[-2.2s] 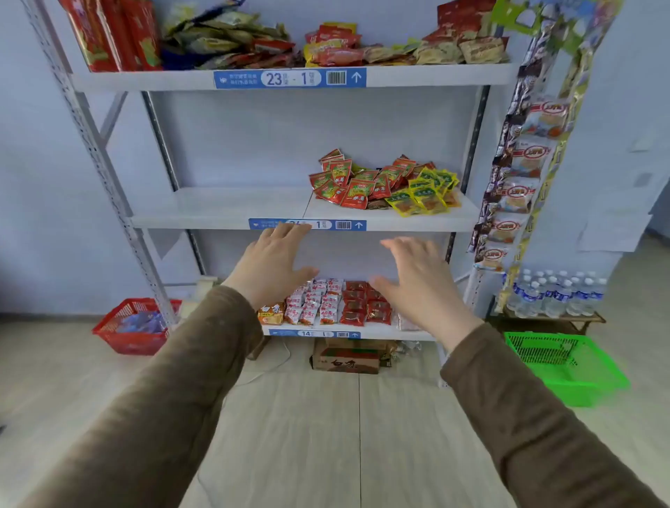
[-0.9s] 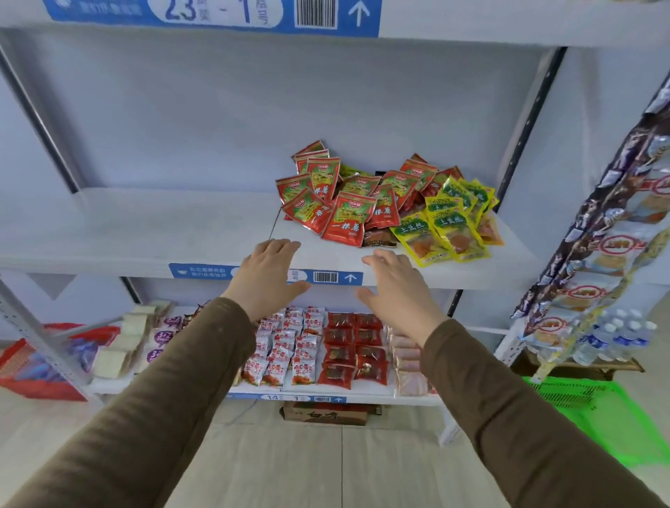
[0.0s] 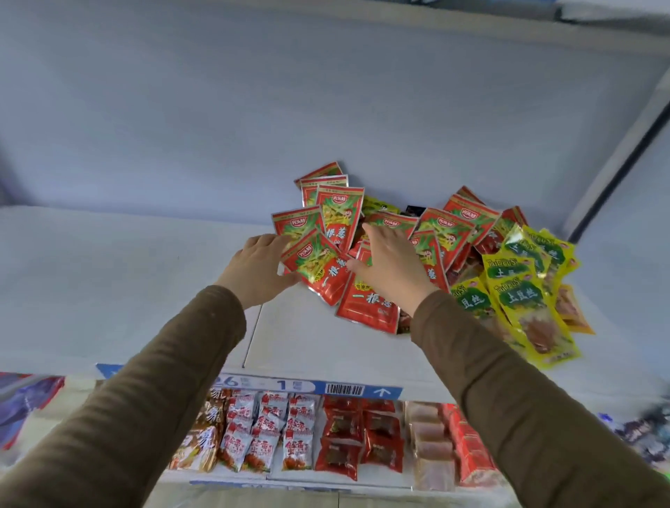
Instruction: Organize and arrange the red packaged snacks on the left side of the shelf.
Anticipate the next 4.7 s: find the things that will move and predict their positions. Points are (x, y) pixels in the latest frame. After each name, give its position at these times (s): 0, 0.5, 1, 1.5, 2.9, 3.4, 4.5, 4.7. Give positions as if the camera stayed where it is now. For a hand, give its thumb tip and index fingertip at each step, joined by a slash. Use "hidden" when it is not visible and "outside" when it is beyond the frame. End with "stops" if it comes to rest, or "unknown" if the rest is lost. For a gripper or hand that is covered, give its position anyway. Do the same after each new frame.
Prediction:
bunch of red snack packets: (319, 233) (318, 230) (324, 232) (323, 228) (267, 227) (280, 228) (289, 234) (284, 232)
left hand: (304, 271)/(293, 235) (295, 252)/(263, 226) (321, 233)/(301, 213) (318, 216)/(297, 205) (270, 219)/(264, 216) (283, 221)/(277, 217) (293, 225)/(280, 222) (290, 224)/(276, 219)
right hand: (347, 259)/(365, 223) (330, 242)/(361, 189) (320, 241)/(345, 180) (323, 219)/(336, 206) (319, 214)/(343, 195) (384, 185)/(384, 191) (392, 179)/(392, 180) (368, 178)/(361, 180)

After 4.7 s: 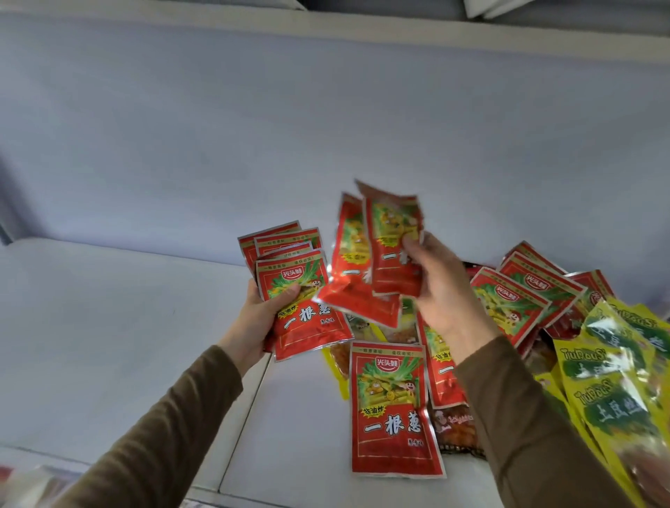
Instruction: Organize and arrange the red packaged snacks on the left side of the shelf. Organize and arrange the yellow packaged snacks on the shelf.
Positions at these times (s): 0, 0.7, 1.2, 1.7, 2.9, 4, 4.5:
bunch of red snack packets: (294, 295) (142, 306) outside outside outside outside outside
left hand: (300, 289)/(286, 277) (174, 287)/(166, 281) (23, 285)/(37, 280) outside outside outside (137, 298)/(143, 262)
right hand: (402, 241)/(393, 240) (196, 279)/(214, 269) (38, 275)/(108, 281) outside/(26, 253) outside outside/(33, 236) (155, 316)/(182, 280)

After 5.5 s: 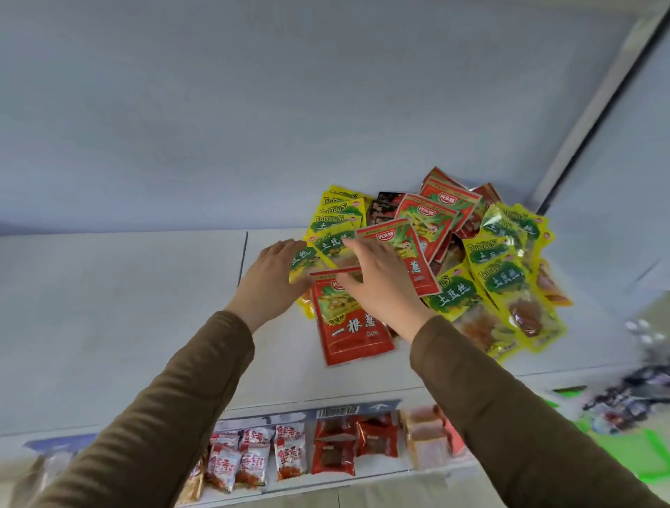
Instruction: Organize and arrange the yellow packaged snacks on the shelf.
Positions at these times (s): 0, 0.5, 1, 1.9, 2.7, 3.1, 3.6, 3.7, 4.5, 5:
bunch of yellow snack packets: (329, 236) (329, 236) (327, 239) (312, 204) (318, 207) (288, 223) (263, 238) (262, 240) (243, 241) (225, 249)
left hand: (310, 277)/(302, 241) (303, 260)/(292, 237) (329, 260)/(293, 242) (317, 189)/(290, 172) (352, 207)/(349, 205) (312, 233)/(315, 225) (289, 246)/(290, 240) (287, 248)/(288, 241) (266, 249)/(268, 241) (253, 253)/(251, 247)
right hand: (341, 270)/(348, 237) (363, 244)/(368, 218) (340, 252)/(367, 205) (329, 178)/(333, 180) (335, 146)/(327, 167) (370, 172)/(366, 174) (340, 229)/(366, 199) (336, 230)/(362, 199) (307, 242)/(321, 206) (313, 175)/(325, 187)

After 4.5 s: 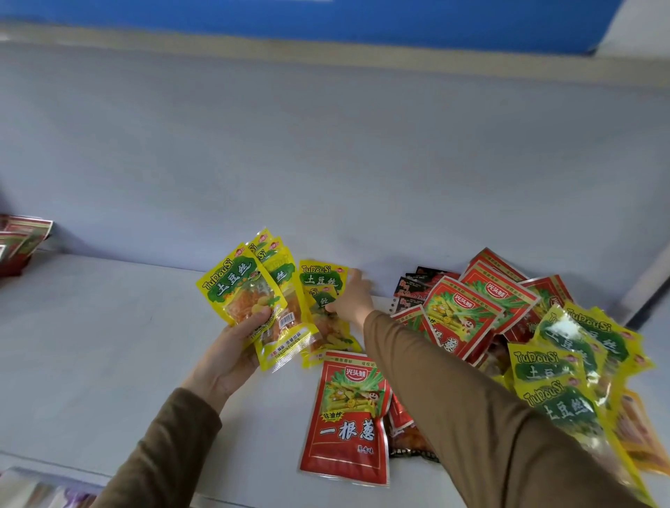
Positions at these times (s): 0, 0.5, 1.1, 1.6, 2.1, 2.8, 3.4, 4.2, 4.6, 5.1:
bunch of yellow snack packets: (260, 299) (244, 303) (288, 299) (274, 312) (257, 305) (92, 288) (50, 272) (27, 289) (15, 291) (13, 279)
left hand: (272, 315)/(277, 306) (260, 315)/(265, 306) (254, 288)/(293, 298) (282, 324)/(295, 323) (258, 322)/(267, 318) (64, 304)/(60, 280) (19, 285)/(25, 252) (14, 277)/(17, 241) (12, 260)/(15, 227) (64, 286)/(81, 255)
right hand: (328, 308)/(352, 272) (340, 243)/(349, 258) (319, 280)/(311, 278) (298, 287)/(301, 289) (275, 285)/(271, 302) (92, 276)/(115, 289) (49, 263)/(74, 269) (13, 257)/(45, 252) (30, 249)/(76, 238) (77, 288)/(106, 265)

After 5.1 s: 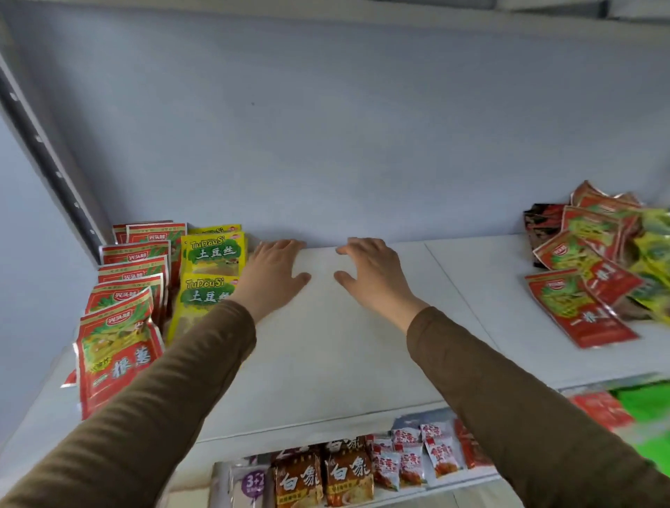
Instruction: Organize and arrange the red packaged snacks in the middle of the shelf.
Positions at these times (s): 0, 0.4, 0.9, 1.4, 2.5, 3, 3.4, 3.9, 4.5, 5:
bunch of red snack packets: (586, 270) (586, 270) (586, 270) (586, 270) (574, 284) (579, 267) (579, 274) (586, 241) (604, 217) (605, 217)
left hand: (308, 274)/(301, 243) (444, 282)/(438, 259) (539, 283)/(530, 262) (573, 293)/(553, 262) (565, 277)/(546, 278) (576, 239)/(560, 245) (581, 252)/(564, 259) (577, 207)/(564, 214) (643, 206)/(588, 218) (644, 225)/(592, 221)
right hand: (336, 270)/(340, 246) (481, 291)/(479, 262) (569, 292)/(566, 265) (621, 285)/(614, 260) (618, 242)/(625, 215) (609, 229)/(614, 213) (601, 225)/(598, 229) (633, 196)/(579, 210) (614, 211)/(595, 204) (649, 182)/(629, 183)

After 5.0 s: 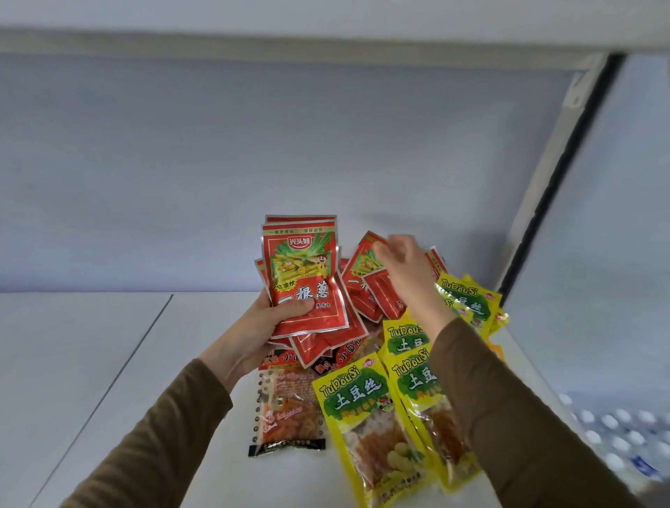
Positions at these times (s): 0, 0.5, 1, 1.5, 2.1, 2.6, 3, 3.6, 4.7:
bunch of red snack packets: (306, 285) (302, 286) (270, 289) (263, 291) (280, 311) (268, 303) (236, 311) outside outside
left hand: (314, 303)/(307, 287) (311, 305)/(302, 288) (280, 301)/(269, 289) (281, 306)/(276, 295) (279, 299)/(286, 306) (265, 305)/(267, 304) (232, 311)/(232, 308) outside/(13, 355) outside
right hand: (374, 240)/(384, 238) (405, 268)/(417, 262) (370, 233)/(373, 227) (314, 248)/(310, 244) (263, 274)/(265, 260) (280, 246)/(308, 227) (245, 280)/(248, 289) (9, 344)/(62, 328) outside

